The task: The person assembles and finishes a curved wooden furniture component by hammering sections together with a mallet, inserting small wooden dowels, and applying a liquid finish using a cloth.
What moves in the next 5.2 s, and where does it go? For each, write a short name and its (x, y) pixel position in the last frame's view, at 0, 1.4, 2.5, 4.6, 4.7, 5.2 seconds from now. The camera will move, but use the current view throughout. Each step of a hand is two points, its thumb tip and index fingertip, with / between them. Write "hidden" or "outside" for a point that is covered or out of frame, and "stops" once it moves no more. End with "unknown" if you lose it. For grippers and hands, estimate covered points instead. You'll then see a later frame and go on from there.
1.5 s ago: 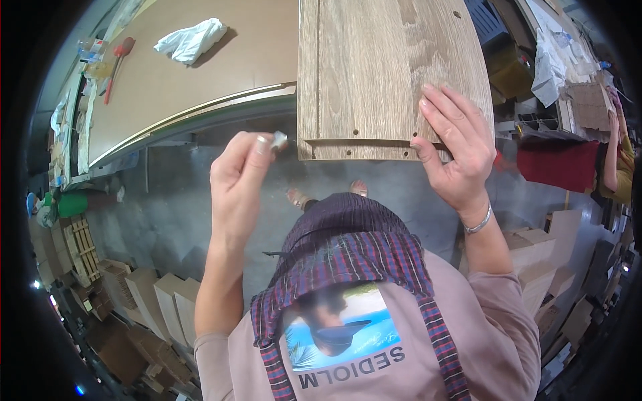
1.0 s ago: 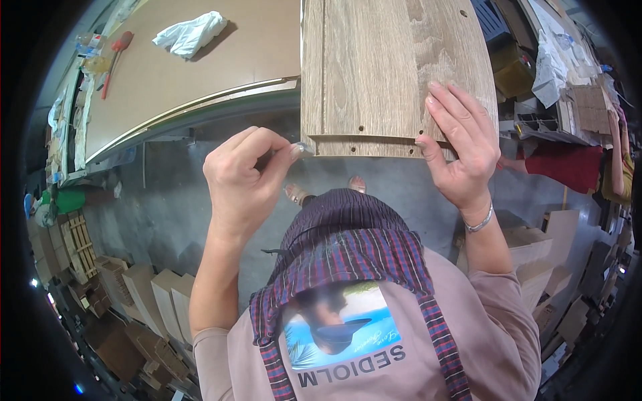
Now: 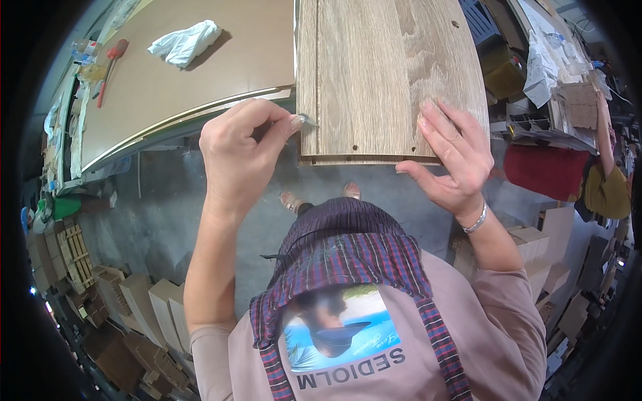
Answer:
small metal scraper blade: (306, 120) (289, 128) (246, 170) (172, 125) (206, 69) outside
long oak-grain panel with drilled holes: (389, 58) (388, 61) outside stops
left hand: (293, 121)/(282, 120) (277, 135)/(279, 125) (243, 179)/(237, 179) (178, 130)/(181, 123) (212, 73)/(221, 59) outside
right hand: (402, 164)/(425, 122) (400, 161)/(425, 123) (407, 163)/(427, 134) outside outside outside

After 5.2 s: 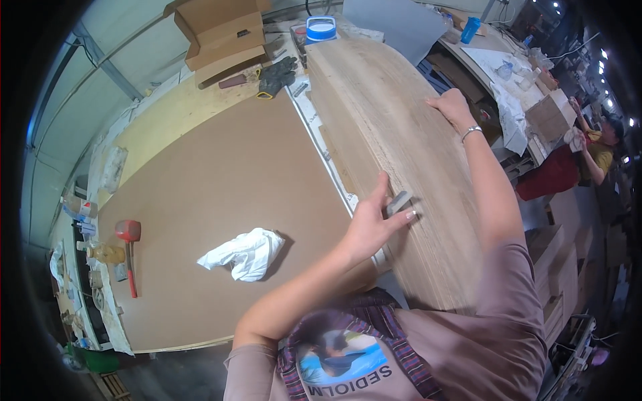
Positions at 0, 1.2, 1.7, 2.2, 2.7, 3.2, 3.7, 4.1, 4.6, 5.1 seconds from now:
small metal scraper blade: (398, 204) (124, 323) hidden hidden hidden hidden hidden (125, 324) stops
white cloth: (246, 254) (235, 255) (212, 305) (260, 320) (240, 343) (247, 354) (216, 348) (238, 322) (215, 306) (197, 312)
left hand: (408, 214)/(382, 179) (122, 302)/(123, 299) (216, 316)/(220, 306) (211, 309)/(220, 303) (214, 345)/(211, 336) (182, 331)/(187, 319) (182, 339)/(190, 318) (196, 310)/(225, 288) (174, 285)/(179, 277) (183, 318)/(181, 311)
right hand: (426, 103)/(442, 110) (264, 244)/(267, 212) (216, 306)/(222, 303) (293, 329)/(303, 329) (265, 348)/(265, 341) (322, 333)/(326, 330) (234, 358)/(231, 346) (257, 325)/(254, 294) (275, 298)/(279, 275) (252, 298)/(252, 281)

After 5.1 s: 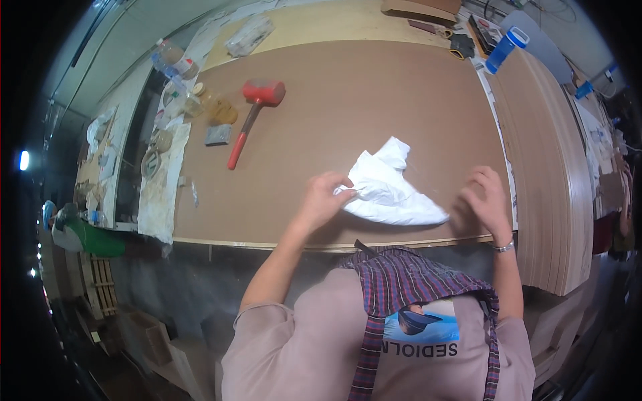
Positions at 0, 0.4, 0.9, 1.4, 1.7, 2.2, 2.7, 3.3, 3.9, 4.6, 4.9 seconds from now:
white cloth: (389, 190) (379, 192) (396, 204) (396, 202) (392, 202) (383, 165) (408, 178) (401, 183) (387, 187) (364, 178) (428, 155)
red mallet: (254, 112) (254, 112) (254, 112) (275, 103) (291, 99) stops
bottle of amber liquid: (216, 107) (216, 107) (216, 107) (216, 107) (216, 107) (255, 132) (323, 176) (464, 275) (481, 275) (509, 273) (514, 262)
left hand: (353, 194)/(350, 186) (299, 149)/(298, 139) (230, 114)/(227, 115) (296, 133)/(296, 138) (290, 114)/(289, 115) (228, 95)/(208, 87) (314, 171)/(303, 130) (371, 146)/(375, 144) (384, 163)/(394, 147) (391, 168)/(378, 161) (431, 138)/(431, 135)
right hand: (463, 195)/(468, 180) (381, 214)/(381, 211) (406, 236)/(404, 232) (397, 235)/(396, 228) (399, 239)/(398, 233) (383, 181)/(381, 182) (340, 203)/(363, 160) (437, 289)/(471, 265) (461, 293)/(484, 261) (492, 292)/(504, 262) (496, 282)/(508, 253)

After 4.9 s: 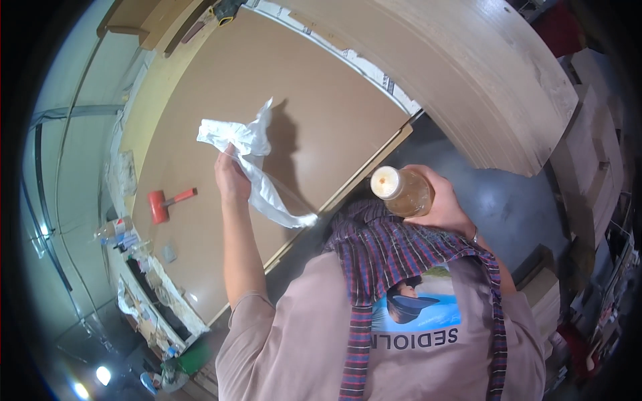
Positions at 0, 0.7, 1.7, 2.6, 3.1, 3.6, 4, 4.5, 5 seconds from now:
white cloth: (248, 155) (324, 112) (324, 109) (215, 182) (258, 89) (296, 35) (282, 35) (254, 14) outside
bottle of amber liquid: (402, 190) (362, 115) (357, 100) (220, 97) (215, 99) stops
left hand: (232, 146)/(236, 136) (318, 96)/(330, 93) (304, 99)/(316, 90) (179, 230)/(183, 216) (234, 123)/(259, 95) outside outside outside outside
right hand: (407, 219)/(405, 169) (381, 149)/(382, 109) (385, 128)/(393, 102) (242, 118)/(231, 88) (290, 24)/(272, 6) outside (404, 2)/outside (408, 2)/outside outside

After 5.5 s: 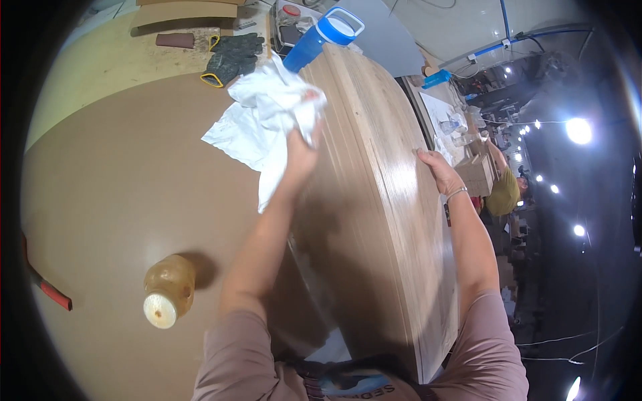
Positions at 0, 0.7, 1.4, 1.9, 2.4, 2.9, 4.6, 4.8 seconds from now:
white cloth: (267, 120) (271, 93) (277, 128) (257, 130) (237, 115) (253, 120) (348, 296) (334, 302)
left hand: (318, 120)/(313, 107) (329, 77)/(324, 64) (324, 131)/(318, 117) (294, 132)/(281, 138) (273, 112)/(269, 125) (286, 114)/(284, 124) (384, 323)/(387, 305) (368, 319)/(375, 303)
right hand: (417, 151)/(410, 157) (419, 152)/(413, 158) (422, 156)/(416, 159) (420, 153)/(414, 156) (416, 151)/(413, 158) (416, 151)/(415, 160) (434, 218)/(432, 233) (434, 219)/(433, 231)

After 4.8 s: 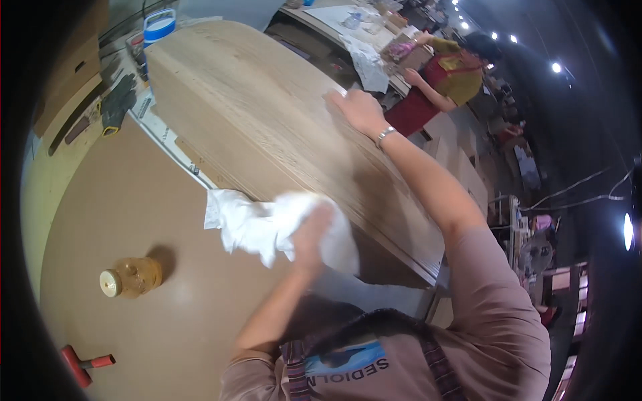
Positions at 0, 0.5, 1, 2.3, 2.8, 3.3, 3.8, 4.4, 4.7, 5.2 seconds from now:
white cloth: (276, 226) (309, 230) (351, 290) (349, 329) (375, 353) (340, 344) (266, 367) (255, 366) (280, 355) (187, 369)
left hand: (321, 226)/(320, 206) (356, 240)/(329, 215) (365, 275)/(355, 260) (350, 387)/(328, 358) (351, 375)/(333, 362) (302, 373)/(289, 356) outside/(221, 387) (178, 377)/(168, 360) (256, 358)/(218, 336) (149, 392)/(144, 368)
right hand: (331, 96)/(349, 109) (385, 139)/(391, 144) (400, 166)/(399, 168) (396, 176)/(397, 162) (407, 347)/(396, 344) (357, 336)/(341, 320) (324, 301)/(324, 278) (282, 328)/(277, 333) (275, 329)/(270, 338) (164, 288)/(151, 237)

